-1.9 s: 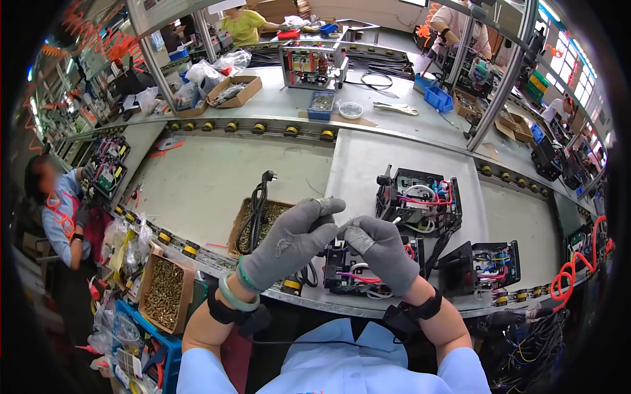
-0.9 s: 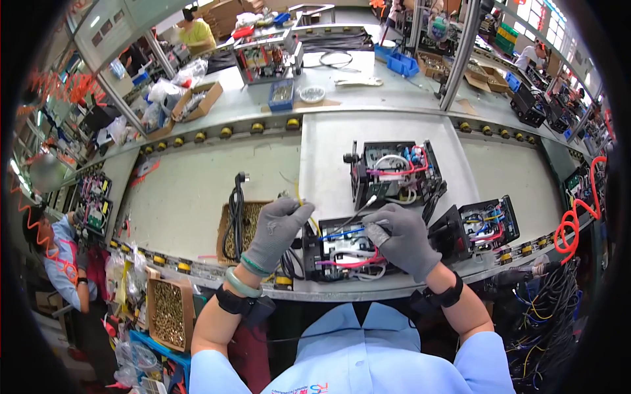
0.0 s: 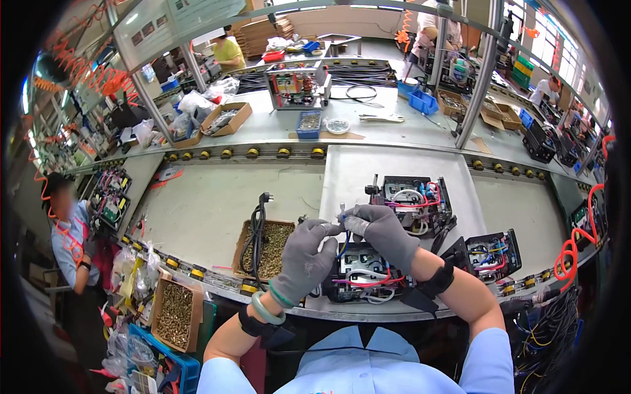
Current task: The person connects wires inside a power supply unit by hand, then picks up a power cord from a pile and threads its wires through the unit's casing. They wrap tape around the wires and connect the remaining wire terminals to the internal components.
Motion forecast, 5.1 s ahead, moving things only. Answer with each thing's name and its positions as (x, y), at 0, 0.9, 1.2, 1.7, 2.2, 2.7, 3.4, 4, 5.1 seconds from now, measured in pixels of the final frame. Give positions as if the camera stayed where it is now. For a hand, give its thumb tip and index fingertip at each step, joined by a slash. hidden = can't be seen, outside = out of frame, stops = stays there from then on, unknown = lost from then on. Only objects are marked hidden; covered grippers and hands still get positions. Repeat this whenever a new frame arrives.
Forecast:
blue wire with terminal: (345, 241) hidden hidden (329, 241) (342, 257) (335, 256) (331, 257) hidden hidden
left hand: (332, 242)/(337, 227) (316, 224)/(332, 225) (301, 217)/(328, 224) (301, 218)/(323, 233) (338, 292)/(336, 283) (327, 283)/(313, 290) (320, 282)/(304, 292) (324, 280)/(313, 288) (330, 284)/(315, 290)
right hand: (344, 223)/(339, 222) (333, 242)/(331, 238) (333, 240)/(330, 233) (336, 242)/(332, 234) (357, 283)/(349, 277) (351, 275)/(353, 271) (350, 276)/(352, 273) (351, 275)/(357, 272) (354, 274)/(348, 269)

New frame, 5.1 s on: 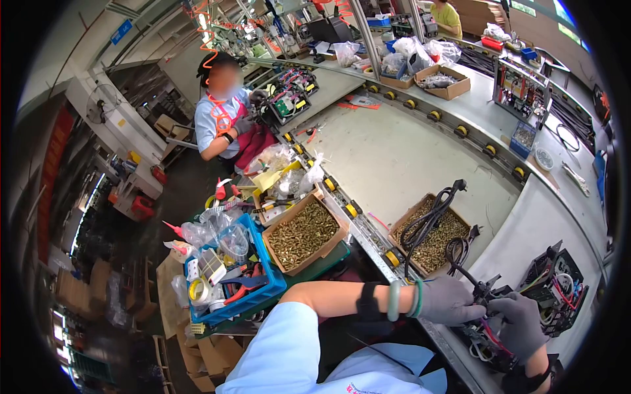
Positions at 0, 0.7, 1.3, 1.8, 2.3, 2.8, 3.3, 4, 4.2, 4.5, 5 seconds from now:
bundled black power cord: (430, 221) (430, 221) (430, 221) (430, 221) (430, 221) (430, 221) (430, 221) (432, 216) (432, 214) (429, 190) (509, 248)
left hand: (474, 316)/(455, 309) (503, 300)/(490, 298) (475, 315)/(465, 306) (473, 321)/(462, 310) (472, 320)/(464, 309) (475, 322)/(466, 311) (476, 318)/(466, 308) (409, 260)/(411, 258) (407, 252)/(409, 250) (428, 165)/(428, 175) (532, 248)/(528, 246)
right hand: (496, 322)/(496, 315) (498, 315)/(503, 312) (498, 318)/(504, 317) (500, 330)/(503, 324) (498, 326)/(502, 325) (493, 322)/(496, 322) (497, 324)/(498, 320) (511, 326)/(519, 325) (520, 334)/(520, 318) (538, 320)/(543, 306) (536, 246)/(530, 243)

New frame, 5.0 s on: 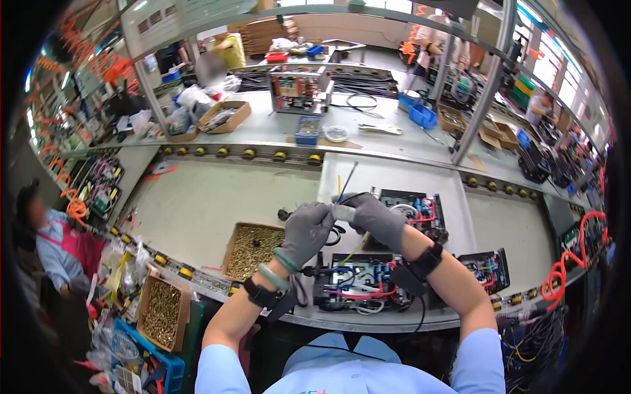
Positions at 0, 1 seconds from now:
bundled black power cord: (320, 225) (329, 239)
left hand: (332, 213)/(329, 214) (340, 237)/(347, 234)
right hand: (332, 211)/(330, 210) (344, 229)/(338, 221)

